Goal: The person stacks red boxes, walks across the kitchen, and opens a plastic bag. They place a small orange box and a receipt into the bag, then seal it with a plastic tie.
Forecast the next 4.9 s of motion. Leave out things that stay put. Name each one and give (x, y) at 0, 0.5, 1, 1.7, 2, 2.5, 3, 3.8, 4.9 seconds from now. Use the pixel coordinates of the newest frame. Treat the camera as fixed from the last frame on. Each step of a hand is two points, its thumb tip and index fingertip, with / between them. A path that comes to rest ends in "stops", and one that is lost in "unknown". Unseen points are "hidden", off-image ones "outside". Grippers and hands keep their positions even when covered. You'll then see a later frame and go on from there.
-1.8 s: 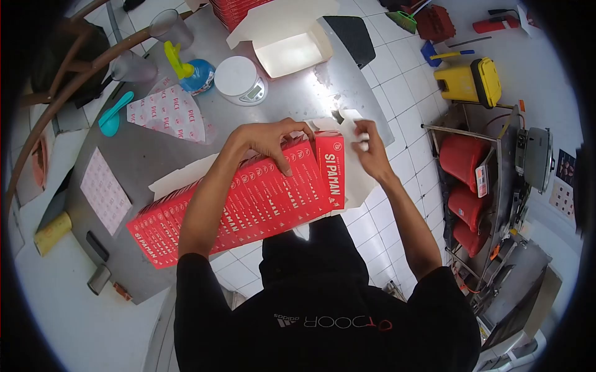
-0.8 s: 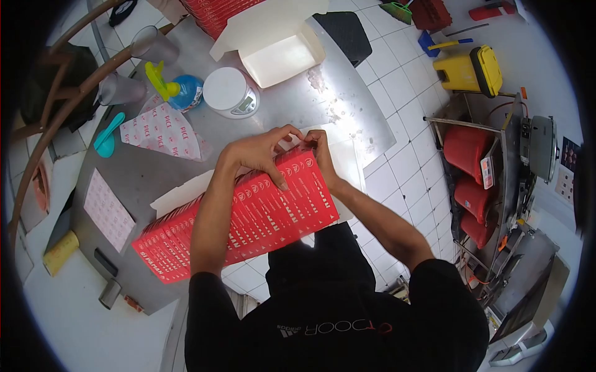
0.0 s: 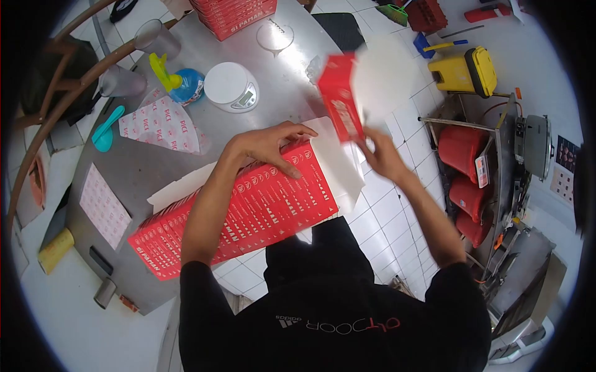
long stack of red boxes: (237, 208) (242, 208) (240, 209) (238, 205) (226, 214) (226, 220) (233, 215) (231, 216) (240, 206)
short stack of red boxes: (233, 14) (233, 14) (233, 14) (233, 14) (233, 14) outside (295, 6) (390, 29) (374, 151)
red box with white lid: (352, 93) (337, 173) (331, 177) hidden hidden hidden hidden hidden hidden
left hand: (295, 179)/(310, 138) (293, 176)/(307, 139) (292, 173)/(303, 139) (291, 172)/(299, 132) (286, 174)/(290, 134) (284, 174)/(287, 137) (284, 175)/(287, 139) (285, 177)/(293, 139) (287, 173)/(301, 132)
right hand: (356, 141)/(350, 136) (366, 161)/(351, 177) (320, 147)/(314, 144) (290, 153)/(308, 131) (333, 77)/(332, 48) outside (342, 3)/outside (435, 57)/(435, 47) (408, 158)/(402, 132)

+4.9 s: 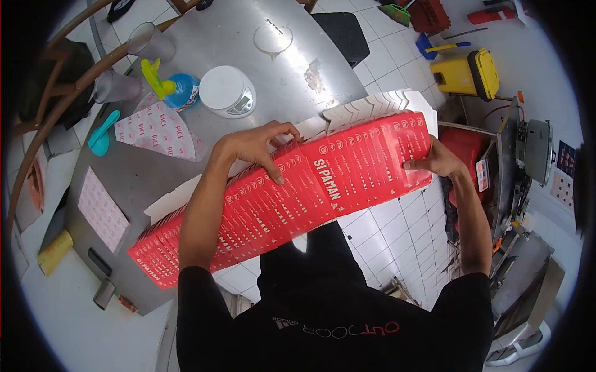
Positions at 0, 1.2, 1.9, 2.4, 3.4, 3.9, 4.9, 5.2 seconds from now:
long stack of red boxes: (233, 216) (235, 213) (216, 226) (215, 225) outside outside outside hidden
short stack of red boxes: (371, 160) (356, 158) (346, 178) (305, 203) hidden hidden hidden hidden
left hand: (280, 184)/(296, 140) (280, 183)/(295, 142) (150, 260)/(134, 256) (164, 257)/(148, 246) (219, 72)/(243, 53) (316, 206)/(320, 189) (379, 270)/(377, 274) (366, 276)/(365, 273)
right hand: (405, 169)/(401, 140) (387, 166)/(377, 145) (382, 162)/(371, 158) (327, 184)/(320, 179) unknown

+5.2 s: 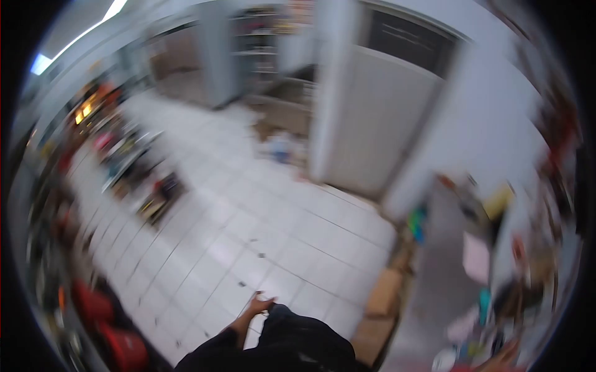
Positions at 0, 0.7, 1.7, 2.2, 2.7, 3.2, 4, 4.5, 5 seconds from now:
left hand: (273, 299)/(266, 295) (182, 322)/(177, 328) (118, 278)/(121, 284) (93, 248)/(96, 253) (80, 240)/(82, 245) (66, 217)/(67, 220) (68, 187)/(69, 187) (70, 180)/(71, 182) (71, 167)/(71, 168)
right hand: (505, 301)/(527, 282) (267, 238)/(273, 237) (157, 214)/(162, 214) (87, 217)/(89, 218) (104, 193)/(106, 194) (95, 192)/(97, 193) (89, 155)/(90, 155) (87, 157)/(88, 157) (80, 141)/(81, 141)

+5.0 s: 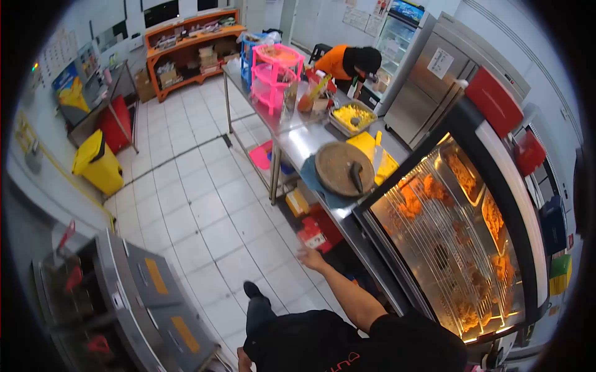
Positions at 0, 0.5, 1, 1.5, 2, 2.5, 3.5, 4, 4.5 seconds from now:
left hand: (247, 342)/(247, 343) (181, 231)/(180, 228) unknown
right hand: (298, 257)/(299, 253) (322, 285)/(323, 290) unknown

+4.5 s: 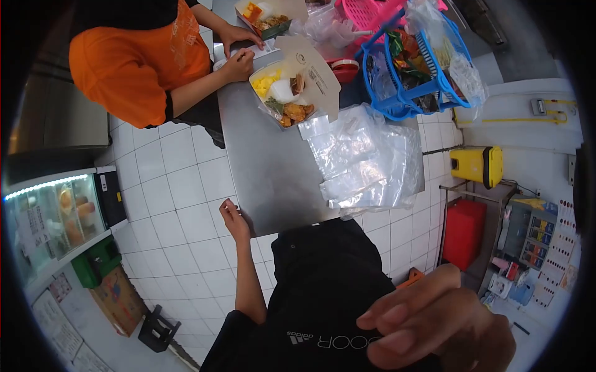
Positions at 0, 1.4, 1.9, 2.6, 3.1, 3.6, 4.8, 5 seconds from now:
clear plastic bag: (346, 149) (355, 144) (357, 144) (351, 147) (356, 145) (377, 155) (433, 219) (411, 201)
left hand: (229, 202)/(229, 199) (353, 164)/(345, 151) (364, 161)/(359, 147) (365, 165)/(364, 160) (376, 159)/(375, 148) (374, 156)/(371, 144) (437, 199)/(413, 167) (422, 207)/(414, 190)
right hand: outside (369, 160)/(368, 150) (382, 156)/(377, 156) (370, 150)/(372, 148) (381, 148)/(378, 147) (430, 157)/(426, 154) (454, 193)/(443, 200) (432, 178)/(422, 181)

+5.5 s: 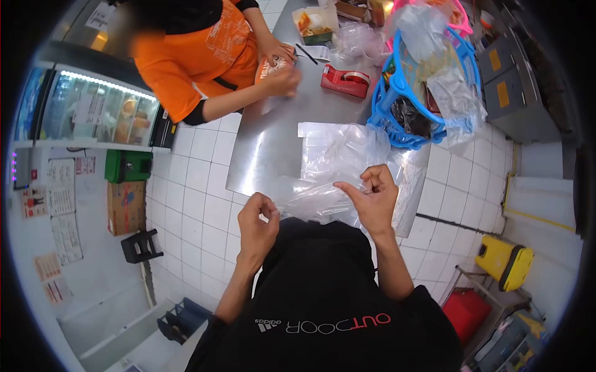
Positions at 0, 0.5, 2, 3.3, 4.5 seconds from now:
clear plastic bag: (317, 198) (315, 190) (309, 160) (278, 191) (307, 157)
left hand: (270, 204)/(266, 204) (267, 194)/(263, 201) (258, 156)/(255, 173) (243, 197)/(238, 190) (277, 182)/(267, 150)
right hand: (338, 186)/(360, 180) (353, 172)/(364, 171) (355, 163)/(376, 167) (281, 192)/(288, 168) (497, 101)/(499, 103)

